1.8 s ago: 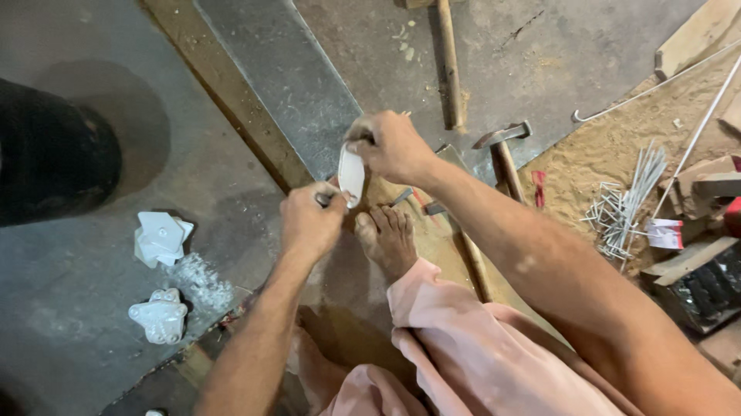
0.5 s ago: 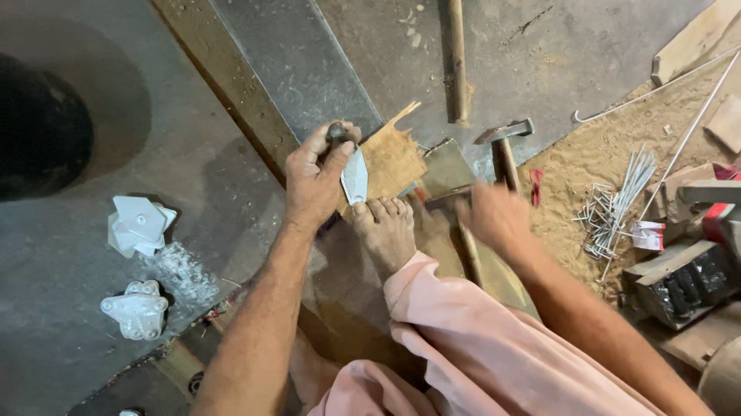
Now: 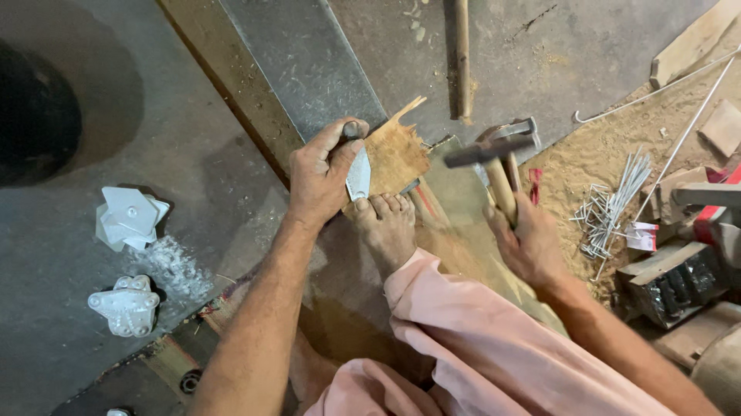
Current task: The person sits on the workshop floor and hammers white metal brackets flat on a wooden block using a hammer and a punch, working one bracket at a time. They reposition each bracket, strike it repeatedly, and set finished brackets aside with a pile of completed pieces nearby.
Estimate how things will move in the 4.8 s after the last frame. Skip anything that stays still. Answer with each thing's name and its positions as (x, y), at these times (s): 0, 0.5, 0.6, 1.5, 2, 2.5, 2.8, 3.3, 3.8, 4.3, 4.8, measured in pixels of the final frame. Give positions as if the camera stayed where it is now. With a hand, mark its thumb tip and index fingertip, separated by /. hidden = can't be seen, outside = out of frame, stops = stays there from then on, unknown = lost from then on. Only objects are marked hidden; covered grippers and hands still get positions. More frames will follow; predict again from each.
cross-peen hammer with light wooden handle: (499, 183) (436, 134) (512, 123) (593, 160) (575, 193) (439, 178) (625, 204) (557, 201) (425, 187) (537, 191) (519, 207)
steel punch: (351, 133) (352, 140) (353, 140) (353, 145) (350, 149) (349, 157) (353, 155) (352, 157) (339, 166) (346, 166) (351, 172)
left hand: (358, 141)/(358, 125) (360, 145)/(358, 126) (359, 148)/(359, 131) (358, 154)/(358, 137) (355, 156)/(355, 139) (358, 161)/(356, 140) (357, 164)/(355, 145) (356, 167)/(356, 147) (353, 172)/(355, 152) (349, 174)/(350, 156) (354, 183)/(354, 161)
right hand: (491, 208)/(505, 212) (453, 185)/(478, 181) (487, 175)/(504, 185) (477, 198)/(496, 188) (450, 207)/(472, 186) (454, 211)/(466, 212) (472, 212)/(487, 226) (504, 228)/(481, 224) (442, 213)/(461, 224) (504, 229)/(512, 231) (469, 240)/(480, 224)

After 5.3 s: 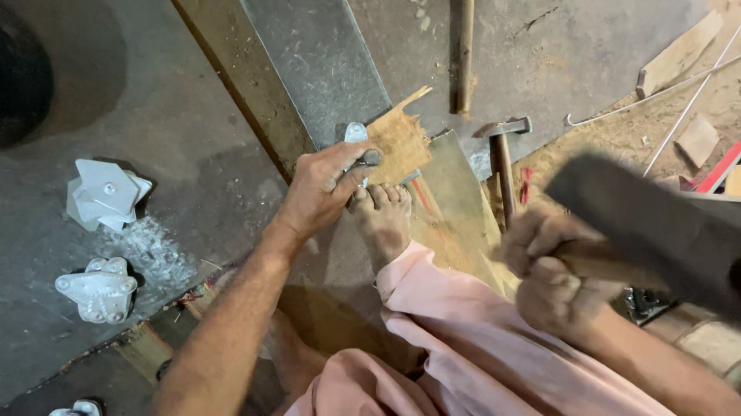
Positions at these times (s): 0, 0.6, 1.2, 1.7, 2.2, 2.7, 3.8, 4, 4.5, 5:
cross-peen hammer with light wooden handle: (625, 257) (445, 203) (658, 272) (559, 200) (445, 189) (630, 231) (489, 207) (487, 210) (464, 224) (464, 224)
steel punch: (367, 159) (355, 171) (354, 162) (339, 144) (351, 146) (354, 133) (90, 287) (45, 342) outside outside
white metal bracket: (357, 141) (357, 141) (357, 141) (357, 141) (357, 141) (357, 141) (115, 257) (97, 309) outside outside
left hand: (366, 173)/(371, 148) (366, 177)/(372, 153) (357, 177)/(362, 157) (340, 152)/(342, 135) (353, 153)/(355, 134) (358, 142)/(359, 121) (123, 266)/(112, 260) (63, 331)/(43, 315) outside outside
right hand: (488, 244)/(490, 244) (468, 233)/(480, 231) (491, 259)/(495, 250) (515, 223)/(513, 247) (456, 216)/(468, 216) (491, 212)/(486, 208) (440, 252)/(455, 264) (425, 275)/(442, 282) (402, 289)/(416, 291) (493, 396)/(497, 388)

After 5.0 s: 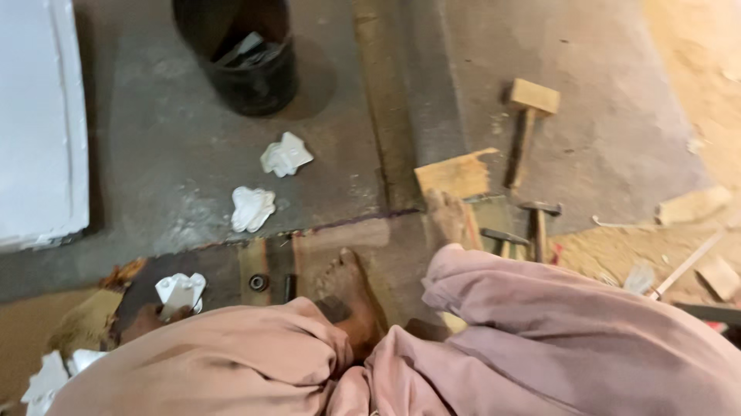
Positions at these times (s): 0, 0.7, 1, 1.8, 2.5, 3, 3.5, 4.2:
cross-peen hammer with light wooden handle: (505, 250) (505, 250) (505, 250) (501, 283) (680, 214) (485, 247) (484, 242) (487, 197)
steel punch: (191, 166) (226, 134) (384, 118) (418, 89) (435, 99) (433, 96) (404, 81) (420, 98)
splintered plywood piece: (454, 177) (439, 87) (441, 11) (432, 42) stops
white metal bracket: (178, 296) (248, 161) (399, 144) (334, 106) stops
left hand: outside/(281, 409) (259, 144)/(251, 134) (396, 123)/(398, 113) (423, 97)/(425, 82) (437, 108)/(442, 97) (439, 101)/(442, 94) (410, 85)/(413, 82) (421, 105)/(424, 95)
right hand: (536, 296)/(540, 304) (421, 163)/(411, 136) (432, 83)/(430, 60) (496, 236)/(495, 252) (583, 129)/(579, 136) (489, 185)/(505, 189) (491, 191)/(507, 196) (493, 133)/(499, 132)

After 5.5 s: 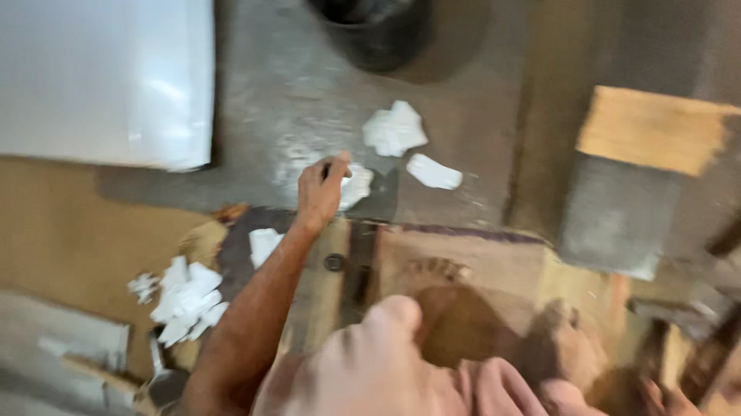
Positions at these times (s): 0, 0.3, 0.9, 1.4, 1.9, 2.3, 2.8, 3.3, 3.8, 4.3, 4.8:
cross-peen hammer with light wooden handle: (671, 347) (542, 385) (539, 377) (625, 335) (619, 319) (595, 294) (624, 298) outside outside (596, 294) (698, 255)
steel punch: (325, 171) (256, 231) (247, 242) (451, 180) (529, 167) (594, 156) (609, 178) (604, 187) (608, 196) (543, 126) (530, 161)
white metal bracket: (264, 246) (264, 246) (254, 241) (475, 193) (561, 190) (554, 194) stops
left hand: (345, 159)/(346, 170) (271, 223)/(259, 212) (271, 241)/(255, 234) (460, 197)/(458, 179) (574, 178)/(591, 153) (589, 167)/(605, 144) (608, 194)/(620, 180) (606, 198)/(624, 180) (599, 204)/(619, 188) (549, 143)/(556, 136) (530, 171)/(539, 155)
right hand: (567, 326)/(569, 324) (341, 404)/(364, 322) outside/(277, 361) (610, 359)/(620, 363) (607, 351)/(597, 375) (604, 346)/(628, 355) (631, 360)/(643, 369) (726, 320)/(729, 333) (738, 353)/(731, 356) (603, 344)/(623, 349) (684, 321)/(679, 334)

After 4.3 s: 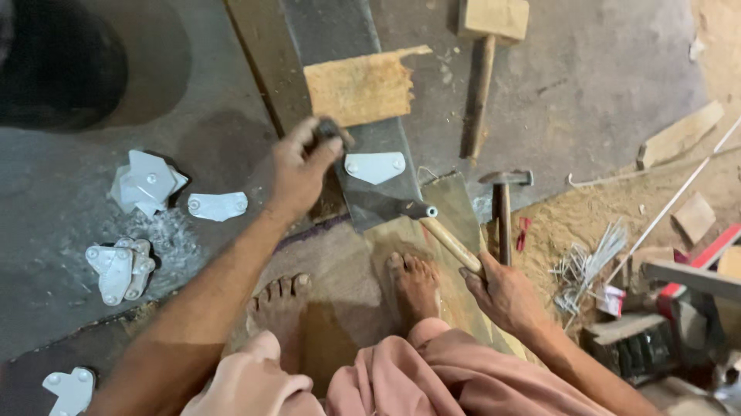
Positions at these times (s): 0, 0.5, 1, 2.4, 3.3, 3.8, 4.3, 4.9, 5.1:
cross-peen hammer with light wooden handle: (446, 237) (479, 185) (482, 184) outside (471, 245) (476, 244) (478, 235) (477, 217) (530, 194)
steel punch: (329, 132) (337, 164) (308, 159) hidden (52, 398) (212, 264) (358, 142) (398, 162) (399, 165)
white metal bracket: (72, 392) (72, 392) (72, 392) (72, 392) (98, 360) (375, 172) (373, 165) stops
left hand: (341, 144)/(344, 135) (341, 173)/(341, 156) (328, 164)/(321, 156) (64, 383)/(32, 382) (100, 363)/(91, 362) (377, 179)/(373, 161) (370, 130)/(369, 128) (400, 172)/(407, 156) (401, 175)/(406, 159)
right hand: (467, 273)/(481, 267) (492, 238)/(496, 247) (475, 239)/(478, 256) outside (451, 275)/(468, 289) (470, 271)/(474, 289) (483, 276)/(497, 279) (496, 266)/(503, 269) (537, 257)/(541, 261)

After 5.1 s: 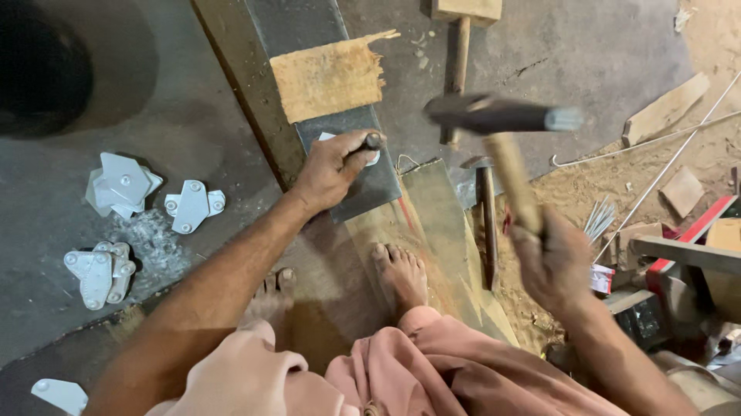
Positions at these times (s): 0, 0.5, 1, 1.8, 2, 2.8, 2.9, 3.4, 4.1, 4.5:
cross-peen hammer with light wooden handle: (507, 164) (459, 179) (450, 169) (464, 179) (453, 211) (444, 216) stops
steel punch: (370, 142) (366, 140) (311, 125) (267, 149) (291, 153) (127, 215) (127, 216) outside (8, 415) (12, 381)
white metal bracket: (350, 148) (350, 148) (350, 148) (350, 148) (344, 152) (183, 201) stops
white metal bracket: (59, 395) (59, 395) (59, 395) (59, 395) (59, 395) (59, 395) (59, 395) (59, 395) (44, 390) (62, 367)
left hand: (373, 154)/(378, 135) (364, 149)/(370, 135) (316, 137)/(320, 122) (305, 137)/(293, 146) (324, 149)/(306, 152) (153, 187)/(146, 183) (151, 195)/(134, 188) outside (43, 388)/(10, 405) (61, 344)/(39, 345)
right hand: (517, 228)/(522, 232) (478, 234)/(484, 235) (475, 224)/(480, 226) (458, 221)/(462, 245) (450, 235)/(464, 231) (383, 223)/(389, 205) (397, 226)/(405, 212) outside (229, 307)/(240, 284) (503, 212)/(502, 212)

